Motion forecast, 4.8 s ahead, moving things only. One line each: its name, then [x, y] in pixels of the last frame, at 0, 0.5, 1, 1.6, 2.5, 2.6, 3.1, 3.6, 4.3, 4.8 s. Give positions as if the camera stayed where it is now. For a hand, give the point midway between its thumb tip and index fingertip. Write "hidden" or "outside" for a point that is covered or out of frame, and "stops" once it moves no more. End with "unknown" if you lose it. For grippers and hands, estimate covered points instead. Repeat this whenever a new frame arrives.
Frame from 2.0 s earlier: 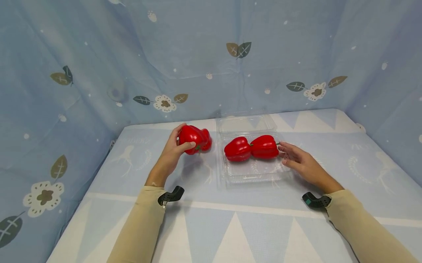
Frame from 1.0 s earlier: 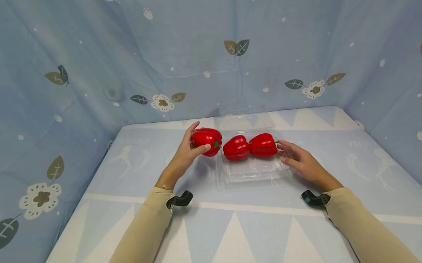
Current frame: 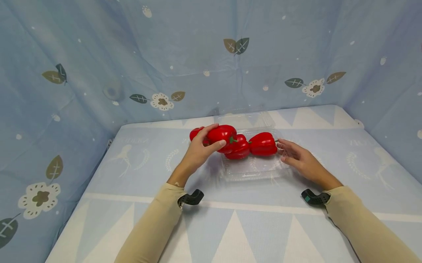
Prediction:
red bell pepper: [222, 138] [230, 138] [236, 139] [247, 141] [262, 149] [264, 150] [267, 154] [267, 156] stops
left hand: [219, 133] [229, 133] [237, 133] [248, 135] [263, 144] [264, 145] [269, 149] [269, 153] [268, 155] [270, 156]

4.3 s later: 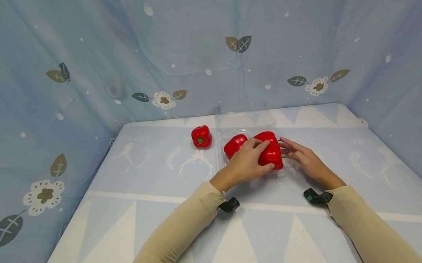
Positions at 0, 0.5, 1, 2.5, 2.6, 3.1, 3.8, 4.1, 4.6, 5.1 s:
left hand: [269, 154] [271, 155] [272, 157] [275, 158] [275, 158] [273, 158] [271, 158] [271, 158] [269, 158] [260, 156]

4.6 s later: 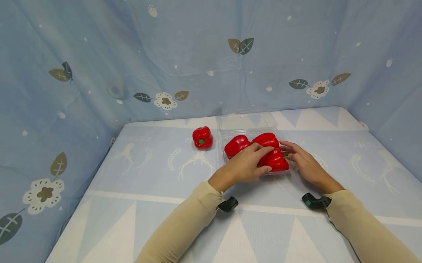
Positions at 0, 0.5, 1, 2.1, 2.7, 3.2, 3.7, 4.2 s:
left hand: [270, 159] [262, 157] [247, 144] [201, 125] [200, 129] [203, 131] [206, 133] [206, 134]

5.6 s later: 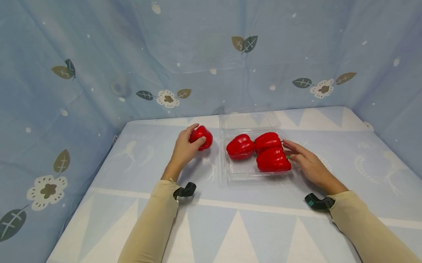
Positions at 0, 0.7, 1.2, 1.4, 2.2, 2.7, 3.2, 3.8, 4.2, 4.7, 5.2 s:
red bell pepper: [202, 138] [198, 136] [200, 135] [199, 135] [204, 137] [204, 134] [207, 135] [210, 135] [210, 136] stops

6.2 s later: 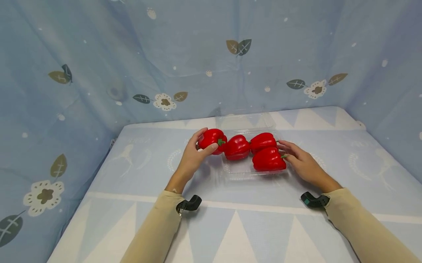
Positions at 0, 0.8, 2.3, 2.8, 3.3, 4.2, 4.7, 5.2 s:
red bell pepper: [212, 141] [216, 141] [223, 141] [231, 147] [234, 153] [236, 157] stops
left hand: [210, 136] [215, 140] [222, 141] [229, 146] [233, 152] [238, 155] stops

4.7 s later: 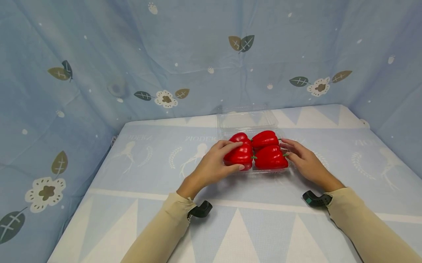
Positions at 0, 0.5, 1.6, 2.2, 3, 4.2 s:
left hand: [241, 155] [242, 156] [238, 159] [239, 159] [238, 160] [224, 140]

